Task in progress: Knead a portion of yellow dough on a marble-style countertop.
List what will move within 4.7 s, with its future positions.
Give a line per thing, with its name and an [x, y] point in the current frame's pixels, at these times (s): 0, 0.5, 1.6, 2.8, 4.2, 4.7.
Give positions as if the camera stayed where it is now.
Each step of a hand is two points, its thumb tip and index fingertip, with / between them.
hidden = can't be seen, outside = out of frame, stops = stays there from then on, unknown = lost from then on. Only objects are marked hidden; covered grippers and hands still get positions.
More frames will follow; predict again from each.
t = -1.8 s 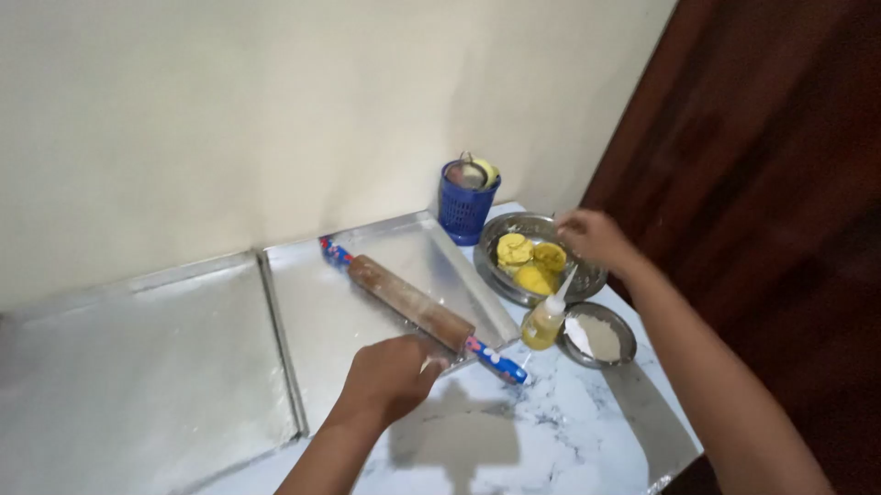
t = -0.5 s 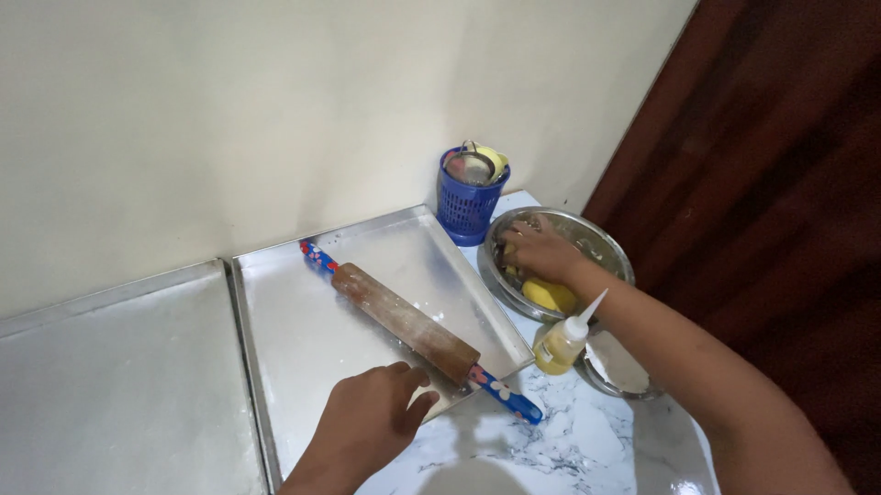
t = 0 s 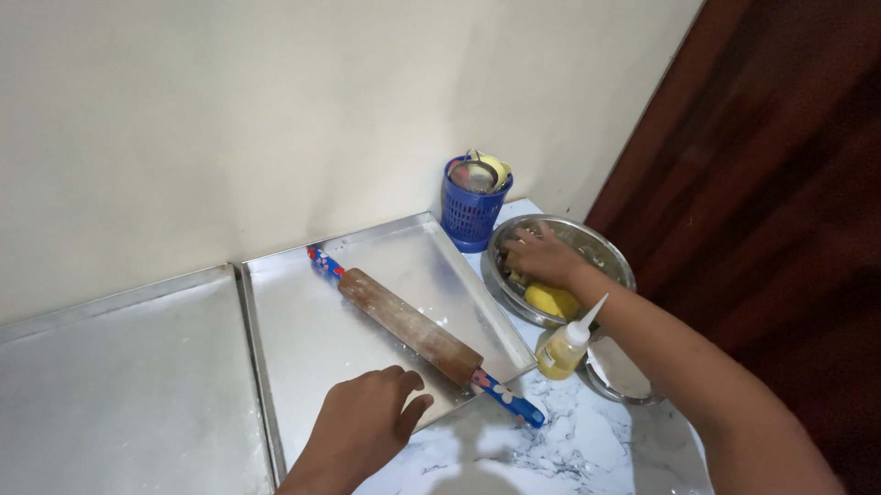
pale yellow dough portion: [522, 256] [525, 257] [523, 253] [523, 243] [524, 231] [554, 195]
left hand: [426, 402]/[412, 398] [427, 404]/[412, 399] [423, 402]/[413, 392] [473, 376]/[469, 379] [510, 328]/[528, 298] [483, 339]/[485, 314]
right hand: [524, 271]/[509, 266] [525, 251]/[525, 245] [518, 278]/[521, 244] [517, 262]/[520, 234] [523, 226]/[519, 229] [562, 174]/[550, 186]

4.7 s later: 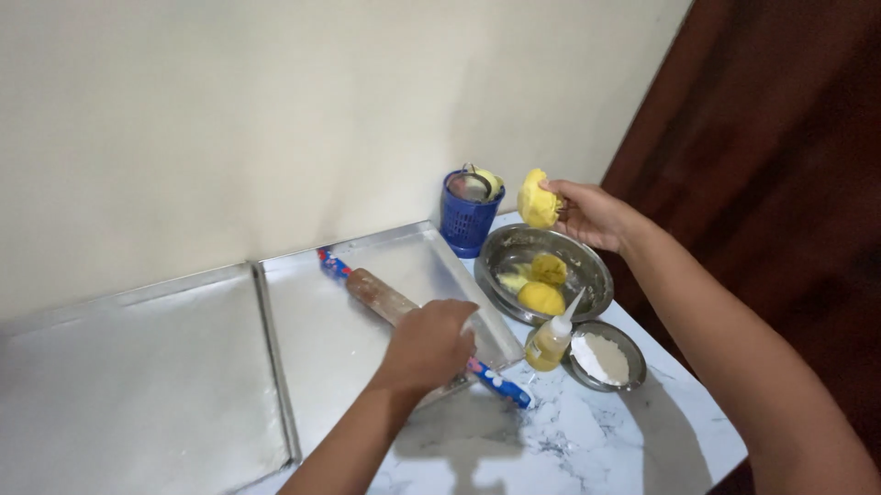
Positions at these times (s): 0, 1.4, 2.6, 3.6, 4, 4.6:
pale yellow dough portion: [538, 201] [381, 459] outside outside stops
left hand: [470, 332]/[473, 309] outside/[348, 389] outside/[272, 471] outside/[211, 474] outside/[195, 469] outside/[190, 467]
right hand: [546, 182]/[535, 193] [413, 425]/[384, 430] [605, 345]/[605, 327] [599, 332]/[595, 318] [528, 388]/[524, 376] outside

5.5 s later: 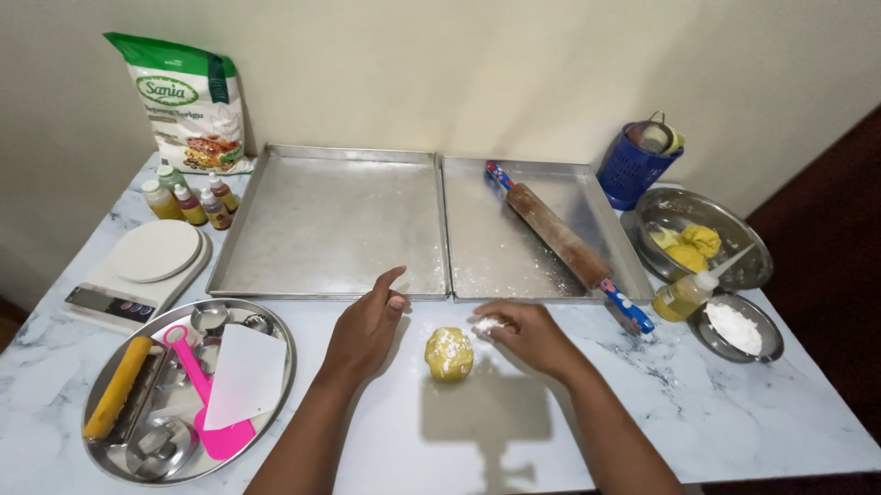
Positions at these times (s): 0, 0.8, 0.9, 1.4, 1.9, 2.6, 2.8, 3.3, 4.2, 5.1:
pale yellow dough portion: [449, 353] [448, 358] [448, 357] [448, 356] [467, 323] [475, 334] [472, 339] [463, 339] [481, 348] [485, 309]
left hand: [402, 291]/[401, 268] [401, 293]/[400, 268] [403, 292]/[402, 267] [404, 292]/[402, 267] [411, 296]/[412, 278] [405, 291]/[407, 276] [410, 295]/[410, 278] [416, 301]/[415, 285] [417, 301]/[416, 285] [411, 297]/[415, 284]
right hand: [486, 334]/[475, 320] [451, 391]/[435, 328] [449, 393]/[434, 325] [443, 382]/[440, 329] [461, 341]/[466, 313] [476, 346]/[470, 311] [467, 365]/[458, 311] [463, 356]/[457, 326] [508, 350]/[449, 333] [495, 335]/[480, 295]

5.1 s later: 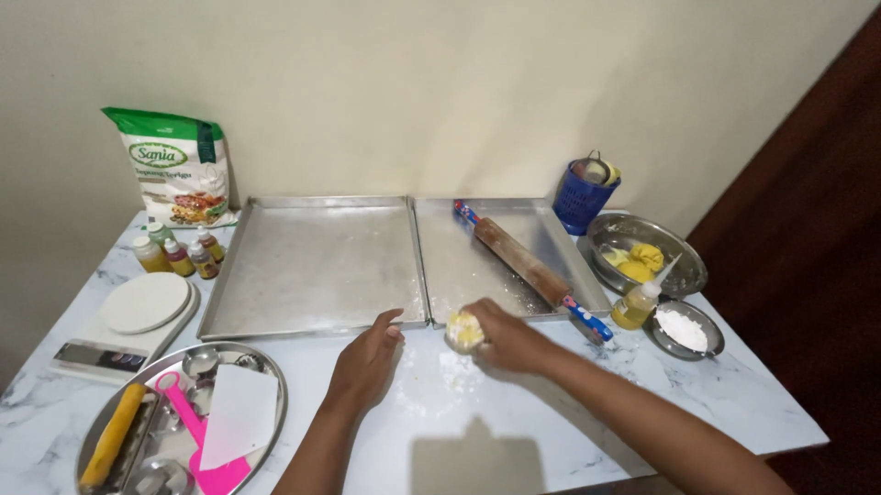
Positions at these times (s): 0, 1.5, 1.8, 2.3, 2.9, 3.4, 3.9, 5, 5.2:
pale yellow dough portion: [464, 331] [465, 381] [461, 379] [467, 355] [468, 367] [466, 370] [486, 336] [458, 385] [463, 382]
right hand: [475, 354]/[459, 318] [465, 386]/[459, 360] [463, 398]/[454, 363] [466, 367]/[458, 334] [469, 381]/[467, 353] [466, 385]/[472, 357] [487, 340]/[487, 330] [460, 409]/[448, 368] [465, 405]/[460, 366]

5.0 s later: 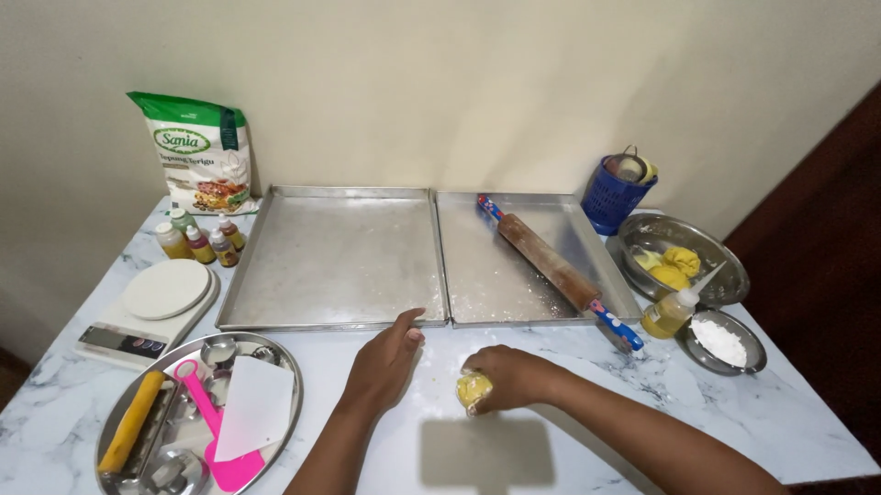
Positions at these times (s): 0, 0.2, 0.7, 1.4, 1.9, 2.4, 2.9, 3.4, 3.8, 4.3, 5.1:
pale yellow dough portion: [475, 391] [480, 387] [479, 350] [480, 358] [466, 359] [475, 359] [474, 364] [473, 370] [487, 357] [469, 363] [472, 377]
right hand: [476, 416]/[465, 372] [481, 412]/[478, 371] [484, 357]/[485, 330] [494, 364]/[487, 343] [483, 357]/[476, 343] [491, 345]/[470, 327] [488, 360]/[444, 357] [484, 367]/[458, 351] [499, 362]/[492, 340] [485, 388]/[448, 353] [483, 391]/[466, 366]

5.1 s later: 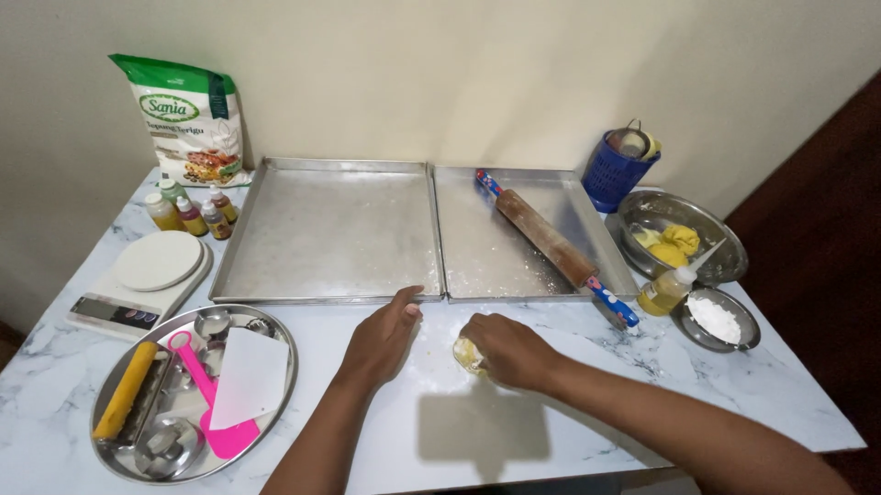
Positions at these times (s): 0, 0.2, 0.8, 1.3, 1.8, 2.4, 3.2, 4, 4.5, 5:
pale yellow dough portion: [469, 353] [468, 352] [483, 352] [481, 358] [474, 359] [466, 323] [458, 334] [469, 337] [456, 346] [473, 349]
right hand: [481, 367]/[464, 343] [482, 355]/[469, 343] [491, 346]/[455, 327] [491, 367]/[464, 346] [489, 372]/[476, 340] [468, 343]/[455, 297] [471, 334]/[454, 321] [473, 348]/[464, 322] [472, 356]/[461, 334] [483, 343]/[464, 325]

